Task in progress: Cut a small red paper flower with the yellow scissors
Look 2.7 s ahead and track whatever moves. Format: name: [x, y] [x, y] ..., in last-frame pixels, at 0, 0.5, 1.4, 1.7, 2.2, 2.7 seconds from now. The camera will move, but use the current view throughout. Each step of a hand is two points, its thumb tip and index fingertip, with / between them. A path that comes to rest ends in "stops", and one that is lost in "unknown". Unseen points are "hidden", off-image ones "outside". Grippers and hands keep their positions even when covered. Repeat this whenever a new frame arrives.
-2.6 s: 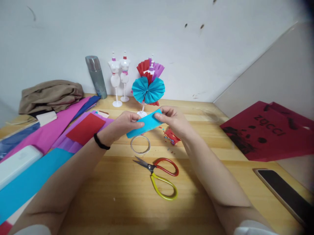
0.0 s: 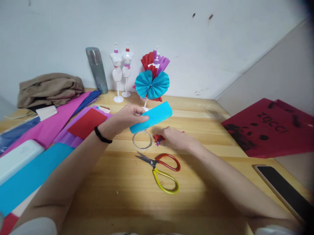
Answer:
blue paper strip: [151, 117] [151, 118] [151, 120] [154, 138] [141, 140] [143, 139]
bunch of red paper scraps: [163, 137] [156, 139] hidden hidden [165, 145] [187, 129]
left hand: [151, 120]/[149, 123] [150, 120]/[148, 123] [149, 123]/[145, 125] [149, 137]/[143, 138] [137, 137]/[133, 136] [138, 137]/[133, 136]

